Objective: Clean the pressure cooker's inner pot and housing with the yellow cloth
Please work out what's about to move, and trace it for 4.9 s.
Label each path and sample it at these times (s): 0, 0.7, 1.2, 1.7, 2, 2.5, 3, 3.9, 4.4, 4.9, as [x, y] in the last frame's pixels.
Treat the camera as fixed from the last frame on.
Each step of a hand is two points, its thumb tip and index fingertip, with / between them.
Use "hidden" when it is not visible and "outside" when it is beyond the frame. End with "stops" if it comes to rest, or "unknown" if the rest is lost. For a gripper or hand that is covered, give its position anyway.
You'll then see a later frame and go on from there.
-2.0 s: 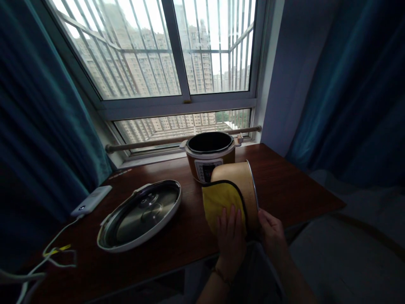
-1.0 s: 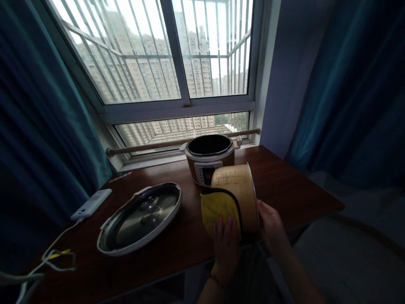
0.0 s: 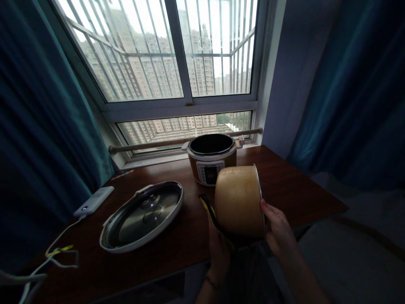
gold inner pot with black interior: [239, 202] [246, 212] [242, 215] [237, 218] [235, 220] stops
yellow cloth with black trim: [214, 221] [234, 216] [240, 219] [233, 220] [211, 216] [219, 197] [200, 214] [221, 225] [226, 234] [225, 235]
left hand: [221, 232]/[214, 218] [242, 244]/[248, 221] [253, 247]/[257, 226] [240, 245]/[248, 226] [215, 225]/[216, 210] [225, 190]/[228, 184] [207, 194]/[211, 195] [226, 256]/[234, 236] [235, 268]/[235, 248] [203, 215]/[198, 204]
right hand: [259, 201]/[251, 201] [280, 218]/[272, 214] unknown

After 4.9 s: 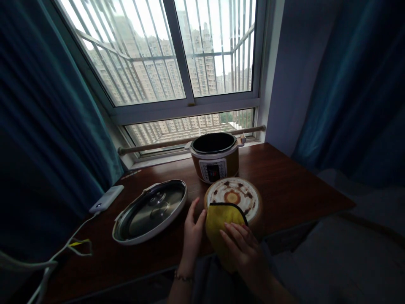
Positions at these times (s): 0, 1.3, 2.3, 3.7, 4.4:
yellow cloth with black trim: [225, 230] [223, 216] [266, 202] hidden [232, 222]
right hand: [231, 245]/[220, 231] [211, 219]/[208, 202] [265, 191]/[258, 191] unknown

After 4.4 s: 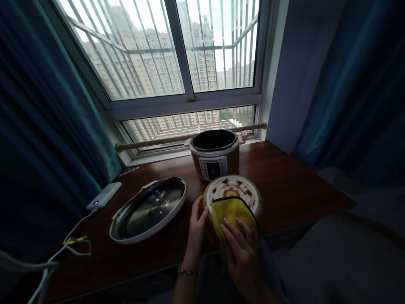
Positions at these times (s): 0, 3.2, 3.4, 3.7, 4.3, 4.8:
gold inner pot with black interior: [232, 215] [234, 214] [234, 214] [233, 215] [234, 230] [234, 229]
yellow cloth with black trim: [234, 222] hidden [201, 283] [194, 280] hidden hidden
right hand: [228, 241]/[220, 227] [269, 230]/[271, 214] [272, 243]/[266, 231] [270, 225]/[260, 209] [268, 247]/[265, 230] [275, 238]/[272, 222]

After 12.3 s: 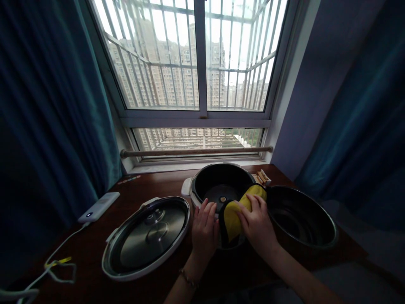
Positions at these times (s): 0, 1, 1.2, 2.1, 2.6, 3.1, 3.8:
yellow cloth with black trim: [241, 212] [218, 173] [218, 172] [246, 179] [239, 202] [215, 169] [239, 203]
right hand: [240, 212]/[235, 202] [222, 165]/[220, 165] [220, 166]/[218, 165] [233, 188]/[232, 183] [231, 209]/[230, 206] [220, 176]/[219, 176] [241, 200]/[242, 200]

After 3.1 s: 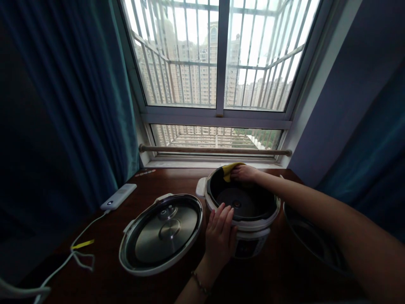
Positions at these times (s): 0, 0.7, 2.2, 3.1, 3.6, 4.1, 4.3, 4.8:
yellow cloth with black trim: [231, 171] [257, 210] [218, 189] [226, 179] [229, 174] [217, 183] [213, 185] [218, 206]
left hand: [232, 227]/[234, 211] [235, 228]/[235, 211] [214, 194]/[218, 191] unknown
right hand: [235, 178]/[235, 178] [260, 207]/[260, 207] [272, 203]/[263, 201] stops

